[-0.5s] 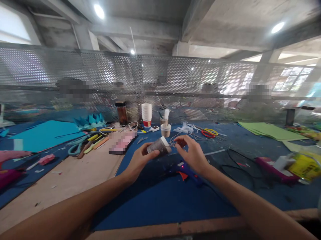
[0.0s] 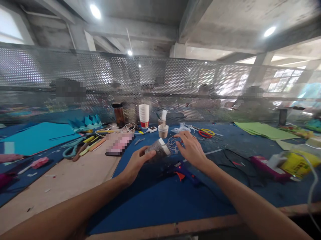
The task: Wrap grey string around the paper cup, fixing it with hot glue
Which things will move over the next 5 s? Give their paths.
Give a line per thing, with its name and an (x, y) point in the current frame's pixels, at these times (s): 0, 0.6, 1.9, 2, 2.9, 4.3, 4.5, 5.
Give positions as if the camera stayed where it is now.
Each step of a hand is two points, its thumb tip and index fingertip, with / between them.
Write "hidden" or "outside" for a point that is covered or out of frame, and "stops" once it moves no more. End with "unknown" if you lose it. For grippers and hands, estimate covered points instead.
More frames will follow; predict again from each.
string-wrapped paper cup: (158, 151) (152, 145) stops
blue hot glue gun: (180, 171) (174, 168) (177, 136) (179, 135) (175, 145) stops
grey string: (173, 144) (166, 152) stops
left hand: (156, 151)/(157, 149) (154, 148)/(149, 142) (149, 144)/(150, 145) (149, 144)/(151, 145) (152, 146)/(152, 146) stops
right hand: (178, 142)/(174, 139) (177, 178)/(190, 174) (176, 144)/(179, 145) (176, 144)/(180, 148) (172, 151)/(174, 152) (172, 151)/(177, 154) stops

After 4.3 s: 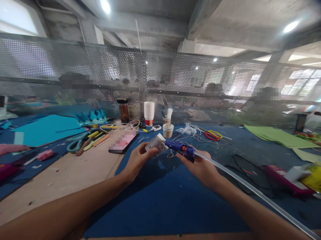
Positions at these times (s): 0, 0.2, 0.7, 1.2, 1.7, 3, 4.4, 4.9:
blue hot glue gun: (183, 149) (183, 149) (182, 149) (182, 148) (182, 148) (182, 149) (185, 152) (182, 174)
left hand: (158, 148)/(156, 146) (158, 148)/(156, 146) (157, 147)/(156, 145) (157, 147)/(155, 145) (155, 146)/(154, 144) (153, 144)/(155, 145) (153, 143)/(153, 142) (154, 145)/(155, 142)
right hand: (178, 154)/(183, 157) (178, 154)/(182, 157) (178, 154)/(183, 157) (178, 154)/(183, 157) (179, 154)/(183, 156) (179, 154)/(183, 155) (184, 158)/(188, 164) (184, 167)/(190, 168)

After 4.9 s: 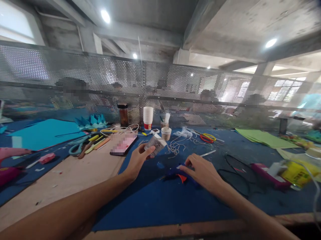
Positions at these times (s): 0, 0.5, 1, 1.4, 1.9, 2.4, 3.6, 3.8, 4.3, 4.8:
left hand: (155, 145)/(155, 144) (158, 149)/(156, 147) (157, 149)/(156, 147) (157, 149)/(156, 147) (156, 149)/(156, 148) (157, 149)/(157, 149) (157, 148)/(161, 152) (157, 148)/(162, 152) (156, 147)/(161, 148) (159, 151)/(161, 147)
right hand: (181, 166)/(187, 167) (171, 147)/(169, 147) (171, 151)/(171, 152) (171, 153)/(170, 155) (171, 153)/(171, 155) (171, 153)/(171, 156) (172, 151)/(172, 155) (172, 151)/(173, 155) (171, 150)/(173, 152) (171, 150)/(171, 152)

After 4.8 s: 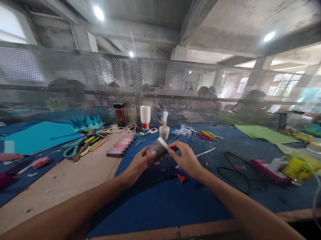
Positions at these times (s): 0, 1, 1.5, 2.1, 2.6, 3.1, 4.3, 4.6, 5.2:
string-wrapped paper cup: (157, 149) (156, 150) (156, 149) (153, 148) stops
blue hot glue gun: (178, 173) (178, 173) (178, 173) (177, 170) (174, 132) (180, 137) (176, 148) stops
grey string: (170, 146) (171, 145) (173, 146) (167, 153) stops
left hand: (156, 151)/(159, 147) (160, 157)/(155, 146) (158, 152)/(154, 148) (154, 148)/(152, 147) (153, 147)/(151, 146) (153, 149)/(150, 146) stops
right hand: (169, 149)/(169, 152) (172, 148)/(171, 142) (178, 146)/(179, 147) (183, 175)/(188, 174) (175, 142)/(175, 141) (179, 147)/(180, 146) (173, 153)/(175, 151) stops

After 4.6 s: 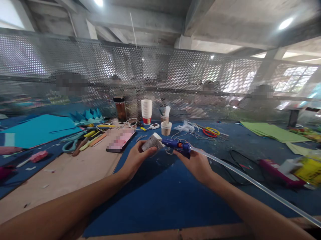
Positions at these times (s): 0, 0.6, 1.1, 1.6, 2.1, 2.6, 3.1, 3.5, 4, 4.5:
left hand: (156, 147)/(152, 143) (156, 147)/(152, 144) (157, 147)/(153, 143) (156, 146)/(153, 144) (156, 146)/(152, 143) (155, 145)/(152, 143) (154, 144)/(153, 142) (153, 143)/(153, 142) stops

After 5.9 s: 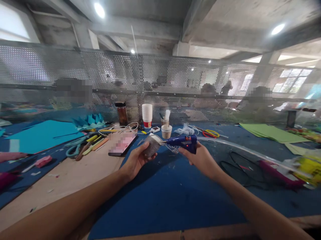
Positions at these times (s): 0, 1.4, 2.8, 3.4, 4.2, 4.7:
blue hot glue gun: (185, 143) (180, 175) stops
left hand: (150, 143)/(154, 144) (156, 150)/(156, 147) (157, 151)/(155, 148) (157, 150)/(157, 147) (156, 149)/(160, 148) (155, 148)/(161, 149)
right hand: (179, 148)/(182, 149) (170, 147)/(169, 148) (171, 154)/(168, 154) stops

